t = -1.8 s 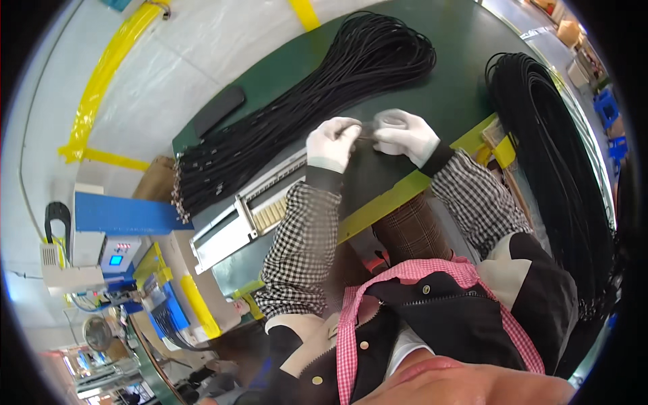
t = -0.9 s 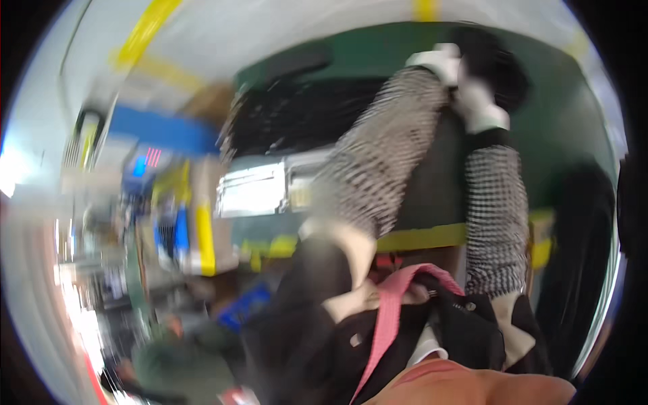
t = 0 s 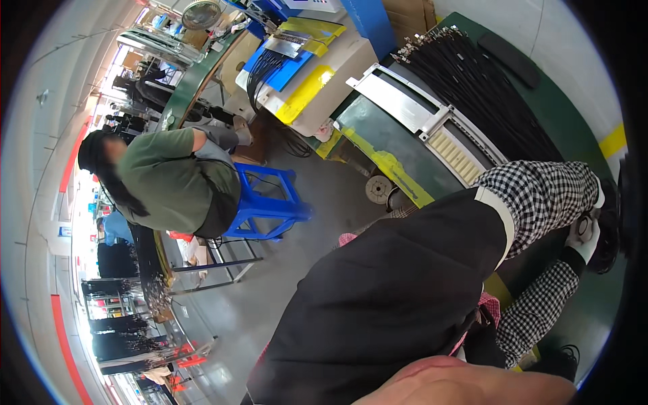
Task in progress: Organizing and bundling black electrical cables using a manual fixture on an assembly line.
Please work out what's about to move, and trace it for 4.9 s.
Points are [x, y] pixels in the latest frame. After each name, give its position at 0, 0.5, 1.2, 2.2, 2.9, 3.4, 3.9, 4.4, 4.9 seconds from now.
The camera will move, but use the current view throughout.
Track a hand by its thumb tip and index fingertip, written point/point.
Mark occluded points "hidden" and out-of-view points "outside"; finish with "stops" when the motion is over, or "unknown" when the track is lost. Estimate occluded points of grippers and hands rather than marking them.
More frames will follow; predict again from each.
roll of clear wrapping film: [584, 227] [582, 238] [578, 245] [579, 253] [579, 233] [581, 238] [575, 269] [569, 264] [582, 241]
looped bundle of black cables: [516, 137] [518, 133] [556, 201] [558, 206] [569, 187] [563, 180] [571, 191] [572, 215] [581, 203]
left hand: [579, 179]/[577, 170] [559, 144]/[554, 141] [593, 213]/[596, 211] [599, 212]/[592, 213] [604, 203]/[594, 198] [603, 191]/[594, 192] [606, 213]/[594, 213] [602, 241]/[583, 259] [611, 224]/[592, 248]
right hand: [594, 223]/[590, 220] [589, 244]/[589, 230] [586, 243]/[581, 241] [580, 257]/[594, 237] [586, 227]/[590, 243] [578, 252]/[583, 263] [573, 286]/[575, 296] [573, 261]/[573, 273] [586, 235]/[585, 250]

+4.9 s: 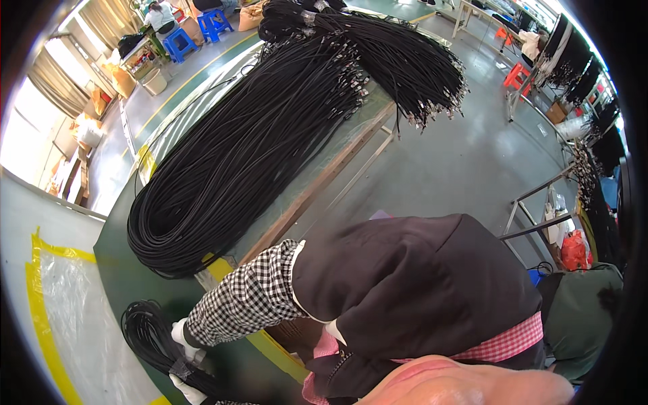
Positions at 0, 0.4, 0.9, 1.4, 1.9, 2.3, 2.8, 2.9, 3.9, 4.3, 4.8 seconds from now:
roll of clear wrapping film: [195, 354] hidden hidden hidden [201, 341] [225, 335] [211, 337] [208, 340] hidden hidden hidden
looped bundle of black cables: [206, 384] [208, 369] [172, 298] [176, 291] [180, 290] [214, 359] [207, 371] [206, 374] [183, 366] [167, 299] [172, 295]
left hand: [170, 373]/[187, 360] [178, 356]/[180, 349] [189, 344]/[181, 349] [198, 362]/[196, 366] [191, 334]/[193, 339] [185, 346]/[187, 348] [176, 359]/[184, 349] [174, 366]/[179, 354] [185, 351]/[171, 358] [210, 337]/[187, 349] [222, 340]/[202, 346]
right hand: [193, 361]/[188, 344] [197, 351]/[194, 340] [166, 358]/[163, 351] [170, 355]/[165, 349] [192, 340]/[179, 333] [233, 339]/[219, 345] [224, 341]/[204, 332] [218, 344]/[200, 333] [277, 324]/[279, 316] [165, 355]/[167, 344] [182, 356]/[178, 352]

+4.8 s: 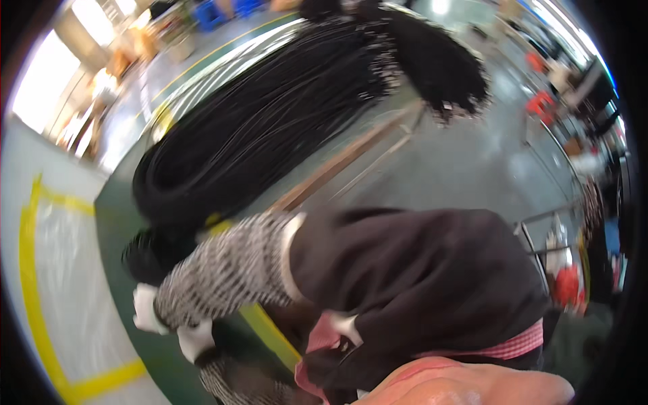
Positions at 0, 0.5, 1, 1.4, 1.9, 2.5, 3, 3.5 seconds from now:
looped bundle of black cables: [162, 258] [185, 308] [190, 307] [213, 356] [182, 294] [182, 303] [160, 231] [198, 296]
left hand: [208, 313]/[185, 317] [197, 305]/[185, 314] [201, 301]/[183, 311] [207, 296]/[186, 303] [198, 296]/[189, 300] [194, 298]/[179, 306] [211, 296]/[192, 307] [211, 291]/[191, 301]
right hand: [163, 324]/[160, 320] [218, 285]/[195, 276] [196, 294]/[197, 277] [168, 288]/[167, 281] [210, 278]/[196, 270] [201, 290]/[200, 275] [159, 293]/[154, 285] [171, 292]/[167, 291]

